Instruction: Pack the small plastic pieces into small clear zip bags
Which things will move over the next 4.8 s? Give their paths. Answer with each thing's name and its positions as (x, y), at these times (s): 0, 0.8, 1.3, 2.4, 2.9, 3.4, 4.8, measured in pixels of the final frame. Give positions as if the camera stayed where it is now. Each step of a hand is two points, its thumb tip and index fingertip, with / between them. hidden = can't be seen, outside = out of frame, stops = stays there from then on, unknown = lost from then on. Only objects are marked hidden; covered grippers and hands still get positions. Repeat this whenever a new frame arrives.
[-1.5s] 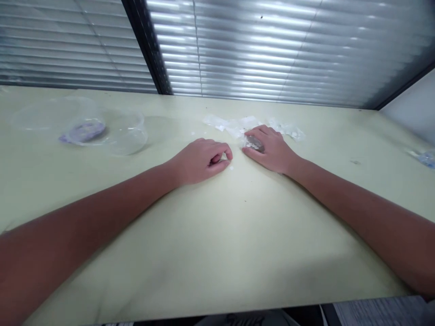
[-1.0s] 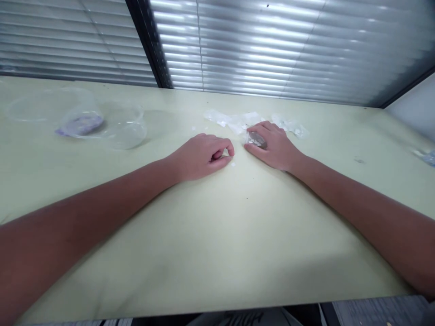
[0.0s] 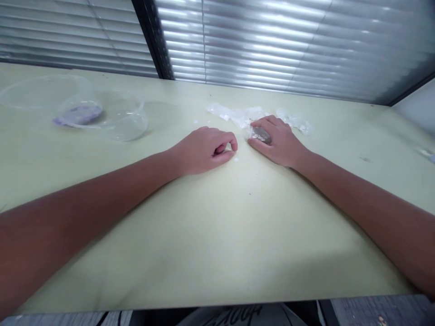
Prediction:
left hand: (228, 154)/(231, 155) (229, 154)/(232, 155) (230, 154)/(232, 155) (230, 153)/(231, 155) (228, 151)/(237, 145) (228, 149)/(236, 147) (222, 155)/(227, 151)
right hand: (252, 141)/(250, 128) (251, 141)/(250, 129) (251, 141)/(250, 129) (250, 142)/(249, 128) (246, 146)/(242, 127) (246, 148)/(241, 127) (248, 143)/(246, 125)

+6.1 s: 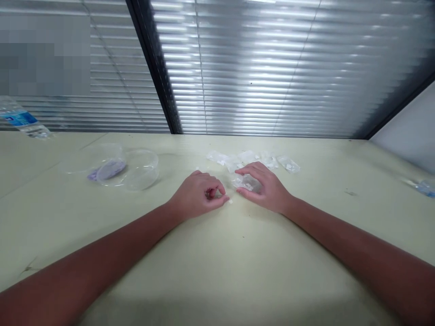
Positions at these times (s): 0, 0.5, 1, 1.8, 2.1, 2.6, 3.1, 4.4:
small clear zip bag with white pieces: (245, 182) (245, 183) (245, 183) (243, 190) (245, 181) (243, 177) (258, 167) hidden
small white plastic piece: (230, 201) (231, 197) (230, 196) (232, 187) hidden hidden hidden hidden
left hand: (229, 198)/(222, 197) (228, 196)/(222, 200) (230, 197)/(225, 199) (231, 189)/(229, 196) (223, 179)/(225, 183) (206, 167)/(211, 158) (215, 177)/(220, 163) (224, 191)/(230, 179)
right hand: (239, 190)/(236, 175) (238, 190)/(236, 176) (238, 190)/(235, 176) (234, 201)/(230, 184) (238, 189)/(235, 172) (247, 180)/(241, 170) (257, 170)/(249, 161) (239, 187)/(237, 176)

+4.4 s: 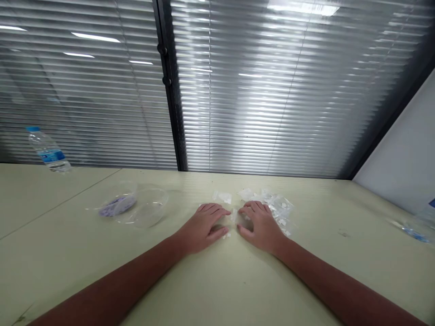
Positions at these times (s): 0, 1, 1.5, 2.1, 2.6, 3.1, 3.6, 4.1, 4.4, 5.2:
small clear zip bag: (241, 219) (243, 226) (244, 226) (245, 223) (244, 224) (244, 225) (243, 225) (243, 225) (243, 225) (241, 231)
left hand: (228, 229)/(233, 217) (226, 234)/(244, 227) (225, 232)/(241, 223) (221, 230)/(227, 227) (207, 225)/(221, 214) (225, 227)/(224, 224) (229, 237)/(226, 236) (228, 234)/(231, 233) (228, 232)/(225, 235) (231, 225)/(229, 231)
right hand: (241, 225)/(239, 214) (237, 238)/(232, 213) (236, 237)/(237, 218) (237, 233)/(237, 218) (237, 233)/(238, 219) (236, 234)/(236, 219) (236, 234)/(237, 220) (236, 234)/(236, 220) (236, 234)/(237, 221) (234, 243)/(234, 227)

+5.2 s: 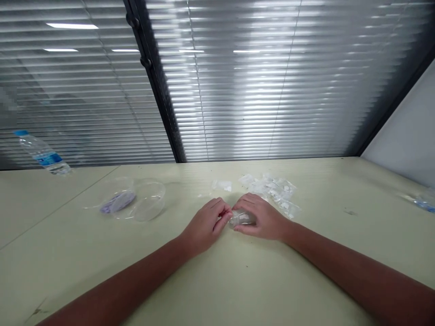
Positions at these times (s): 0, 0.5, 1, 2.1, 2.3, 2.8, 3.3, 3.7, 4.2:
left hand: (230, 213)/(229, 219) (233, 218)/(229, 223) (231, 216)/(232, 221) (230, 219)/(230, 222) (230, 220)/(227, 225) (233, 222)/(228, 227) stops
right hand: (235, 230)/(234, 215) (233, 230)/(234, 218) (234, 222)/(235, 210) stops

